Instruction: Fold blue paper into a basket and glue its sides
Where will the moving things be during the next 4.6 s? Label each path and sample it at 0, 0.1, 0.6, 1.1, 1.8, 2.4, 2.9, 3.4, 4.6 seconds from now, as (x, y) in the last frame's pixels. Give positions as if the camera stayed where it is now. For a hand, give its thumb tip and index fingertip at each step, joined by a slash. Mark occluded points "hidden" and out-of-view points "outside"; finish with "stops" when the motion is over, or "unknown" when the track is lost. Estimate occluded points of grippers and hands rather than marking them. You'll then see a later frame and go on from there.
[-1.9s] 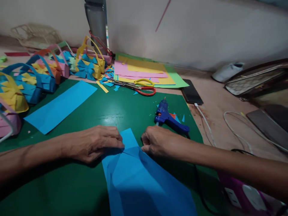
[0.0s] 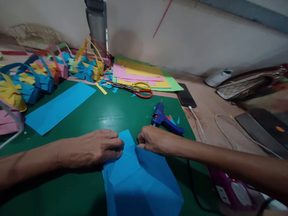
creased blue paper sheet: (139, 178) (139, 178) (136, 182) (137, 178) (133, 171) (136, 174) (127, 168) (127, 162) (125, 178)
left hand: (115, 156)/(119, 158) (115, 157)/(115, 160) (114, 163)/(122, 161) (116, 159)/(122, 161) (108, 141)/(124, 137) (113, 125)/(112, 118) (118, 151)/(120, 130) (109, 153)/(120, 136) (123, 139)/(119, 114)
right hand: (141, 148)/(146, 150) (141, 149)/(147, 151) (141, 149)/(145, 151) (123, 142)/(141, 148) (138, 146)/(138, 143) (141, 150)/(140, 146) (135, 146)/(128, 139) (132, 140)/(124, 132) (138, 135)/(139, 133)

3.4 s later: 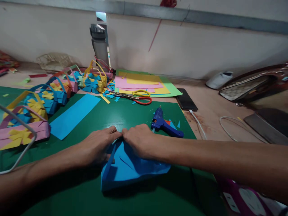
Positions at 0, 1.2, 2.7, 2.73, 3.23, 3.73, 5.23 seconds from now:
creased blue paper sheet: (128, 165) (125, 179) (140, 202) (140, 205) (125, 191) (117, 192) (123, 202)
left hand: (111, 156)/(122, 141) (122, 141)/(120, 121) (123, 160)/(120, 156) (123, 162)/(120, 158) (114, 162)/(108, 158) (117, 157)/(117, 147) (109, 158)/(114, 153)
right hand: (132, 144)/(125, 137) (137, 139)/(138, 137) (138, 160)/(140, 163) (139, 162)/(141, 166) (135, 162)/(142, 161) (128, 156)/(136, 156) (136, 157)/(134, 157)

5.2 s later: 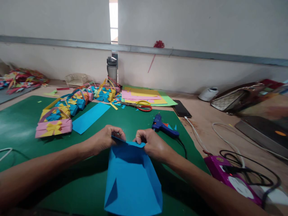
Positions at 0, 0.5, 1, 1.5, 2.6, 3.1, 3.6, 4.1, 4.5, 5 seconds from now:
creased blue paper sheet: (131, 179) (127, 182) (123, 183) (119, 172) (126, 159) (125, 156) (126, 156) (126, 160) (128, 158) (129, 156)
left hand: (120, 146)/(124, 143) (121, 146)/(123, 145) (125, 149)/(124, 149) (121, 145)/(127, 138) (114, 137)/(120, 136) (113, 137)/(121, 135) (111, 137)/(120, 134) (116, 137)/(122, 137) (115, 136)/(117, 137) (116, 133)/(119, 137)
right hand: (141, 147)/(139, 145) (146, 154)/(137, 151) (127, 149)/(131, 147) (129, 143)/(130, 141) (126, 139)/(126, 139) (132, 138)/(120, 144) (131, 139)/(119, 144) (130, 138)/(117, 143) (130, 135)/(121, 140) (129, 133)/(129, 134)

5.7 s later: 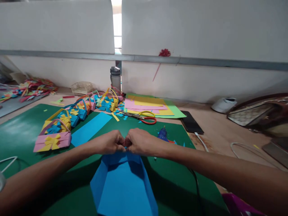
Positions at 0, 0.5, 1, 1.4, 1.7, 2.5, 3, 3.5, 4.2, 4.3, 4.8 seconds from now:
creased blue paper sheet: (124, 186) (126, 173) (131, 178) (128, 183) (128, 184) (126, 178) (127, 192) (125, 196) (115, 202) (115, 203) (136, 194)
left hand: (124, 151)/(116, 151) (120, 142)/(116, 149) (120, 147)/(130, 146) (122, 151)/(137, 151) (121, 152)/(135, 155) (122, 161)/(129, 162) (123, 165)/(131, 170) (122, 165)/(129, 171) (120, 165)/(126, 171) (120, 166)/(127, 170) (120, 159)/(118, 163)
right hand: (131, 149)/(129, 150) (140, 150)/(133, 138) (143, 148)/(138, 152) (144, 153)/(138, 157) (144, 154)/(136, 159) (142, 158)/(138, 159) (142, 163)/(141, 166) (138, 170)/(142, 167) (136, 175)/(140, 174) (136, 174)/(140, 174) (143, 159)/(142, 164)

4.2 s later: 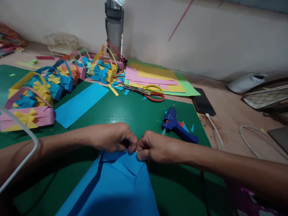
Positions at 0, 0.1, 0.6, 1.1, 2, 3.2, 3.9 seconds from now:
creased blue paper sheet: (116, 189) (116, 189) (140, 178) (136, 179) (140, 176) (164, 161) (144, 135)
left hand: (121, 148)/(129, 156) (122, 149)/(130, 154) (121, 141)/(119, 144) (122, 143)/(116, 145) (123, 140)/(114, 141) (135, 111)/(131, 122) (140, 107)/(128, 120)
right hand: (140, 159)/(146, 160) (140, 158)/(146, 159) (149, 142)/(147, 146) (148, 142)/(146, 147) (142, 140)/(141, 145) (150, 122)/(145, 124) (173, 132)/(162, 139)

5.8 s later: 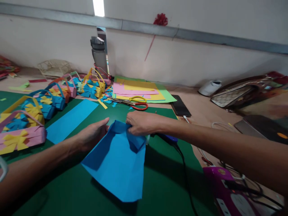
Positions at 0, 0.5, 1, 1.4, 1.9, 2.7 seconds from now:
creased blue paper sheet: (118, 161) (113, 172) (120, 167) (116, 167) (113, 157) (115, 176)
right hand: (134, 130)/(133, 132) (123, 139)/(121, 138) (122, 136)/(121, 140) (132, 135)/(131, 139) unknown

